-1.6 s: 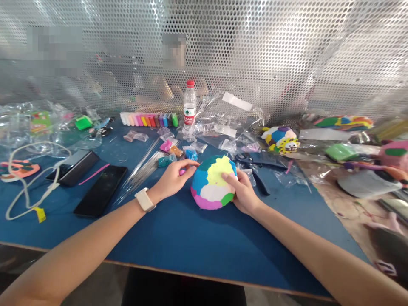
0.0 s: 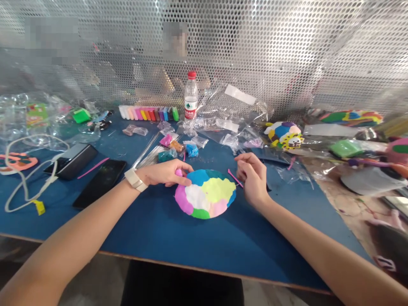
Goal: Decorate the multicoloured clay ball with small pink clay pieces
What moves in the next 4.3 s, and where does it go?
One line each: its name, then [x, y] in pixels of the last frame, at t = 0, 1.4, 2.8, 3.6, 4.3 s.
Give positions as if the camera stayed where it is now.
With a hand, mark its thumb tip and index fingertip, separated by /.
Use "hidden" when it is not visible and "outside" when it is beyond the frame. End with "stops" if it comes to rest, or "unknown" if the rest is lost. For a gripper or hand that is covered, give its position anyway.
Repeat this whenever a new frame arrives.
multicoloured clay ball: [205, 194] [205, 207] stops
pink clay lump: [179, 173] hidden hidden [186, 175] [187, 178]
small pink clay piece: hidden hidden [215, 182] [219, 174] [215, 185]
left hand: [194, 186]/[192, 181] [199, 188]/[199, 190] [206, 202]/[203, 207] [198, 170]/[184, 182] [195, 177]/[185, 183]
right hand: [237, 162]/[238, 162] [222, 173]/[215, 170] [216, 180]/[211, 181] [214, 177]/[215, 170] [212, 183]/[215, 182]

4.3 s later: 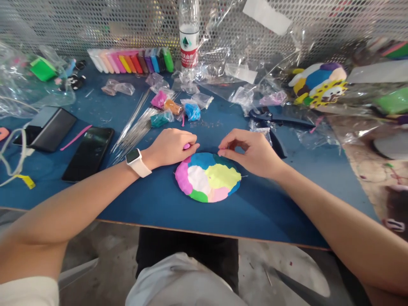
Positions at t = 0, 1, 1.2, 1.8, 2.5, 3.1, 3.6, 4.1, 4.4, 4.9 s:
pink clay lump: [187, 146] [187, 147] [187, 147] [187, 147] [187, 148] [187, 147] [187, 147] [187, 147] [187, 147] [204, 153]
small pink clay piece: [221, 153] hidden hidden hidden [220, 160] stops
left hand: [196, 144]/[185, 151] [196, 146]/[185, 152] [196, 145]/[185, 152] [196, 146]/[185, 152] [196, 146]/[185, 151] [196, 146]/[185, 152] [196, 146]/[186, 152] [196, 146]/[185, 152] [196, 145]/[185, 151] [206, 165]/[222, 139]
right hand: [218, 151]/[222, 149] [214, 162]/[217, 158] [215, 164]/[219, 160] [216, 165]/[220, 160] [224, 158]/[220, 159] [222, 158]/[216, 163] [218, 165]/[217, 164] [219, 162]/[216, 165] [218, 161]/[215, 164] [218, 164]/[211, 158]

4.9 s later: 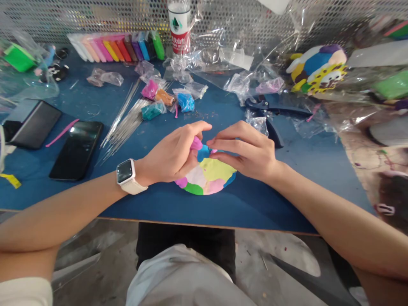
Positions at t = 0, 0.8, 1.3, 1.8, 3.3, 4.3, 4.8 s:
pink clay lump: [196, 144] [199, 147] [181, 138] hidden [183, 138] [183, 139] [184, 150]
small pink clay piece: hidden [222, 140] [219, 133] [213, 146] [211, 148] [207, 145] [208, 149]
left hand: [199, 157]/[216, 128] [200, 150]/[215, 140] [197, 135]/[190, 143] [205, 151]/[210, 147] [200, 136]/[204, 132] [198, 138]/[203, 134] [208, 156]/[208, 146]
right hand: [212, 156]/[204, 149] [224, 139]/[220, 136] [223, 134]/[214, 129] [209, 154]/[212, 151] [213, 150]/[211, 152] [213, 150]/[203, 151] [208, 152]/[209, 149]

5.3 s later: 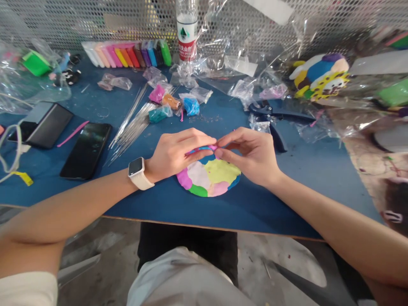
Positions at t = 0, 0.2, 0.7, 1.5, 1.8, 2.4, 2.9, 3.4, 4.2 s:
pink clay lump: [193, 151] [192, 151] [189, 149] [185, 147] hidden hidden hidden hidden hidden
small pink clay piece: [214, 148] [214, 149] [214, 152] [236, 129] [226, 139] hidden hidden hidden [211, 139]
left hand: [211, 153]/[215, 146] [212, 154]/[215, 149] [211, 156]/[216, 151] [199, 141]/[198, 147] [202, 138]/[202, 140] [200, 137]/[211, 132] [212, 160]/[219, 151] [209, 152]/[214, 150] [209, 148]/[215, 141]
right hand: [213, 156]/[218, 148] [213, 157]/[217, 149] [214, 162]/[219, 151] [239, 123]/[232, 127] [222, 143]/[225, 141] [223, 145]/[220, 141] [216, 157]/[218, 134] [218, 157]/[214, 134] [257, 127]/[214, 117]

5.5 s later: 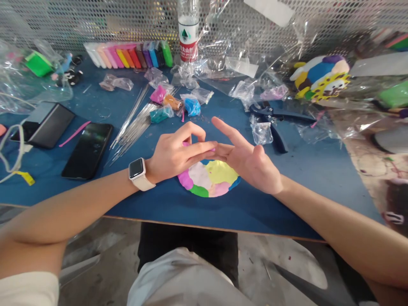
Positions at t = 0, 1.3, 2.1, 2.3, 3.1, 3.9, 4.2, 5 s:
small pink clay piece: [214, 150] [215, 151] [216, 152] [216, 153] [214, 151] [215, 153] [215, 153] [217, 169]
right hand: [254, 147]/[212, 118] [218, 160]/[219, 142] [217, 162]/[219, 144] [217, 161]/[219, 145] [215, 160]/[218, 148] [216, 156]/[219, 149] [215, 157]/[219, 151] [220, 169]/[220, 171]

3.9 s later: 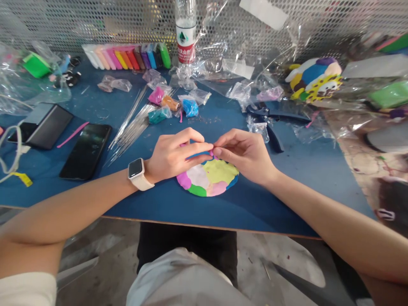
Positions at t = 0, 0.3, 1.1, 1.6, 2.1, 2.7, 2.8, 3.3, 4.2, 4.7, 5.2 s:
small pink clay piece: [212, 153] [211, 153] [214, 168] [216, 167] [216, 164] [216, 165] [217, 165] [217, 166] [218, 165] [216, 165] hidden
left hand: [213, 157]/[211, 149] [214, 159]/[211, 150] [208, 152]/[208, 148] [209, 154]/[208, 148] [209, 153]/[207, 149] [209, 153]/[205, 150] [209, 152]/[205, 149] [209, 152]/[205, 150] [209, 152]/[205, 150] [200, 145]/[210, 132] unknown
right hand: [213, 156]/[216, 149] [212, 157]/[216, 150] [217, 168]/[217, 170] [219, 167]/[219, 169] [218, 164]/[219, 165] [223, 162]/[219, 168] [222, 161]/[220, 166] [219, 167]/[218, 167] [222, 166]/[221, 169] [217, 157]/[215, 152] [211, 168]/[201, 153]

